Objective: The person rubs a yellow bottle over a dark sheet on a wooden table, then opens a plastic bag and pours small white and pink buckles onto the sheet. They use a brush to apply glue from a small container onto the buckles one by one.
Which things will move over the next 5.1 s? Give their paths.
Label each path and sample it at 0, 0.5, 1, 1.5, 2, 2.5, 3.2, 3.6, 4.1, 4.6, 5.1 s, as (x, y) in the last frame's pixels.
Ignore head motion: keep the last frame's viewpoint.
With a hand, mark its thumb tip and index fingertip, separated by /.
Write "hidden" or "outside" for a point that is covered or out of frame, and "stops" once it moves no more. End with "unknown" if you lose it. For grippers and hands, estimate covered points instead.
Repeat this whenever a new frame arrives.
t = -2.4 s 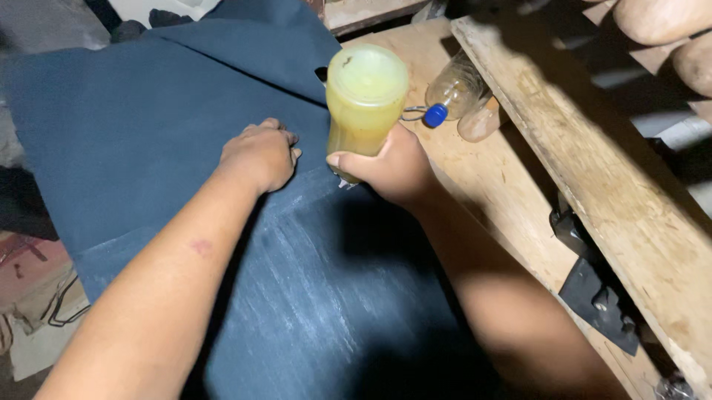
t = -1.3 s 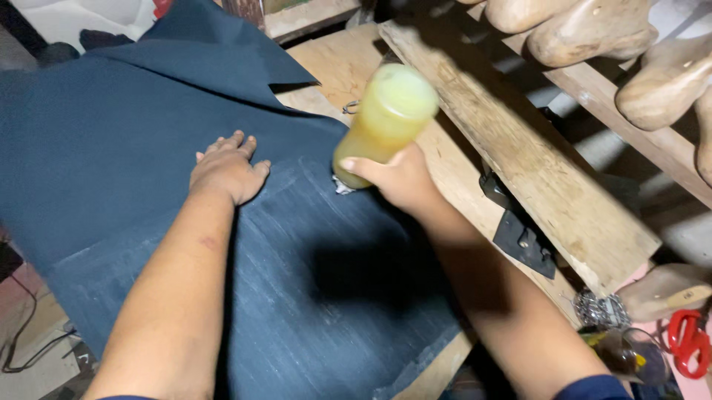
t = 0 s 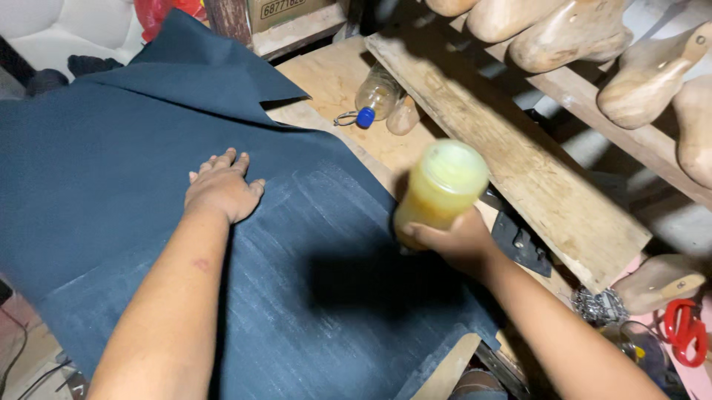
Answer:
yellow plastic bottle: (438, 194) (354, 104) (461, 178) (354, 106) (298, 115) (326, 110) (502, 228) (439, 165) (569, 253) (582, 316) (504, 251)
left hand: (262, 181)/(244, 148) (262, 179)/(243, 149) (260, 182)/(242, 151) (260, 183)/(242, 153) (259, 184)/(241, 152) (260, 184)/(241, 152) (267, 181)/(248, 146) (280, 176)/(259, 140) (290, 181)/(260, 148) (298, 176)/(270, 145) (291, 179)/(261, 150)
right hand: (410, 230)/(412, 195) (331, 136)/(340, 112) (431, 214)/(435, 185) (342, 145)/(344, 113) (283, 152)/(286, 119) (303, 147)/(309, 115) (470, 265)/(466, 237) (413, 206)/(420, 178) (529, 289)/(533, 265) (533, 328)/(541, 302) (458, 279)/(466, 256)

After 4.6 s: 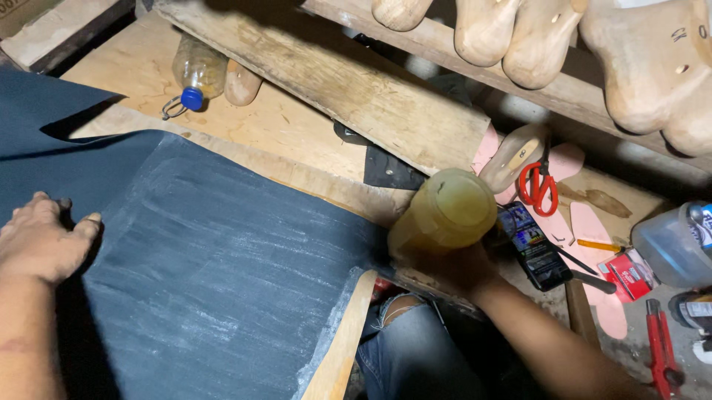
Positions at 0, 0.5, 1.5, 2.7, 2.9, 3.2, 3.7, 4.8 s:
yellow plastic bottle: (441, 220) (353, 191) (413, 233) (419, 275) (427, 329) (414, 398) outside outside
dark blue sheet: (122, 239) (122, 239) (122, 239) (122, 239) (122, 239) (115, 263) (132, 260) (137, 267)
left hand: (119, 198)/(68, 175) (114, 204)/(63, 184) (99, 212)/(60, 191) (29, 294)/outside outside outside outside outside
right hand: (406, 248)/(409, 221) (321, 235)/(323, 210) (379, 266)/(384, 243) (381, 319)/(380, 266) (401, 373)/(375, 309) outside/(364, 378) outside outside

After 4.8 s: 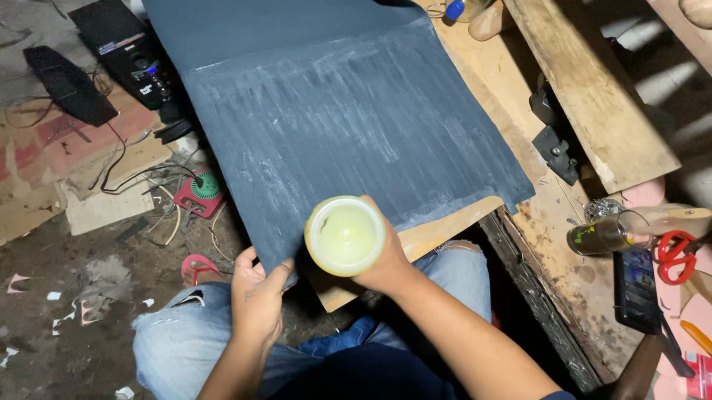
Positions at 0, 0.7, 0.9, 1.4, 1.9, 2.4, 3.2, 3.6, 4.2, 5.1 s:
yellow plastic bottle: (345, 236) (376, 198) (365, 205) (420, 160) (512, 110) (354, 165) (392, 128) (426, 93) (479, 50) (363, 66)
left hand: (287, 261)/(266, 244) (291, 260)/(276, 240) (287, 261)/(274, 240) (290, 257)/(278, 233) (285, 260)/(281, 235) (269, 244)/(267, 225) (271, 245)/(271, 225) (257, 222)/(257, 207) (264, 220)/(258, 204) (266, 218)/(266, 204)
right hand: (327, 249)/(336, 214) (333, 235)/(342, 201) (342, 221)/(351, 188) (373, 195)/(387, 169) (461, 133)/(475, 120) (328, 187)/(335, 161) (357, 157)/(367, 129) (378, 128)/(390, 109) (430, 82)/(447, 65) (322, 107)/(335, 82)

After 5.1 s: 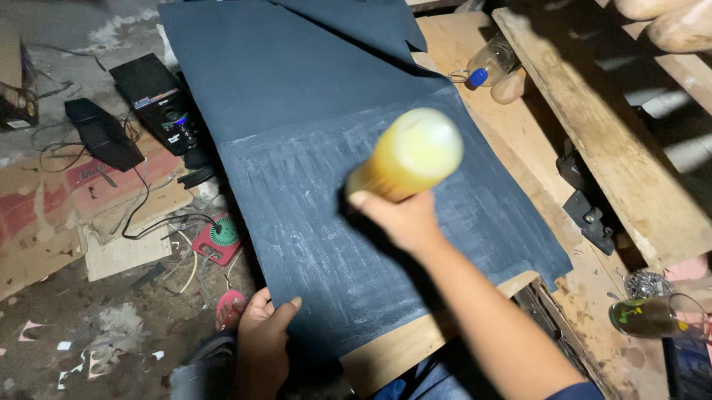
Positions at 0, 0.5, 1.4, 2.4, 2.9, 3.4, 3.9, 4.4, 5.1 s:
yellow plastic bottle: (404, 158) (514, 103) (419, 117) (337, 128) (513, 157) (543, 142) (570, 253) (630, 229) (302, 121)
dark blue sheet: (345, 137) (346, 138) (347, 132) (348, 136) (345, 133) (357, 124) (351, 135) (365, 128) (368, 131)
left hand: (295, 300)/(295, 282) (296, 300)/(297, 282) (298, 300)/(298, 285) (303, 299)/(289, 279) (318, 305)/(295, 283) (391, 299)/(383, 270) (328, 338)/(280, 303) (399, 329)/(363, 278) (231, 158)/(243, 135)
right hand: (361, 198)/(374, 170) (466, 130)/(481, 113) (376, 155)/(383, 133) (324, 171)/(337, 129) (477, 169)/(482, 155) (509, 146)/(508, 141) (562, 262)/(547, 239) (610, 226)/(590, 213) (276, 169)/(278, 147)

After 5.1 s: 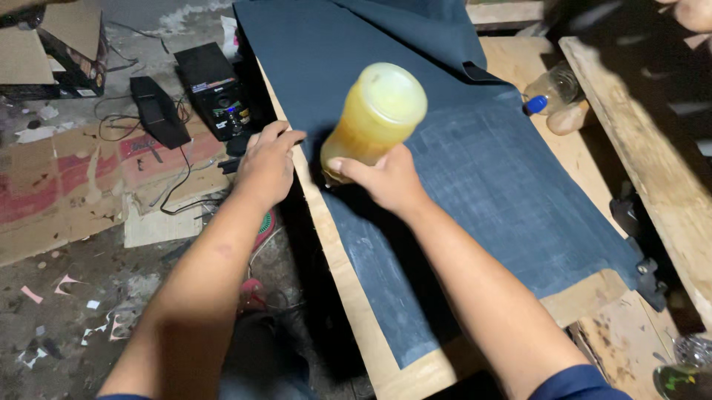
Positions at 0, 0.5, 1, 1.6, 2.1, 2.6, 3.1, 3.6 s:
yellow plastic bottle: (370, 122) (319, 131) (437, 198) (437, 354) (440, 174) (418, 208) (511, 246) (399, 119)
left hand: (291, 149)/(306, 129) (287, 149)/(305, 126) (302, 148)/(301, 129) (311, 164)/(299, 128) (316, 146)/(301, 133) (320, 148)/(306, 143) (323, 148)/(312, 134) (334, 120)/(339, 115)
right hand: (338, 166)/(341, 145) (312, 179)/(313, 147) (389, 241)/(392, 216) (397, 391)/(394, 355) (394, 214)/(405, 186) (379, 235)/(383, 212) (458, 289)/(465, 255) (378, 171)/(389, 141)

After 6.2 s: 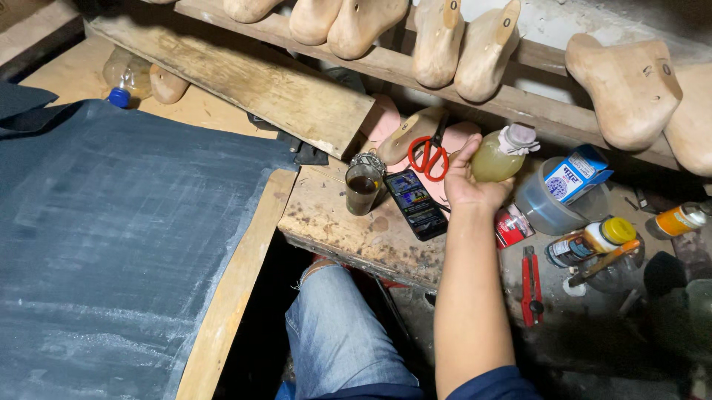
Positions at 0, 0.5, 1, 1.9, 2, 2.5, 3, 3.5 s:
wide wooden plank: (239, 76) (239, 76) (239, 76) (229, 56) (234, 55) (251, 61) (255, 62) (257, 71)
black plastic bag: (260, 121) (260, 121) (260, 121) (260, 121) (260, 121) (270, 101) (274, 99) (171, 76)
right hand: (515, 161)/(496, 137) (518, 173)/(485, 134) (458, 154)/(416, 159) (281, 101)/(273, 71) (282, 93)/(277, 65) (298, 84)/(291, 63) (301, 85)/(295, 64) (299, 95)/(297, 83)

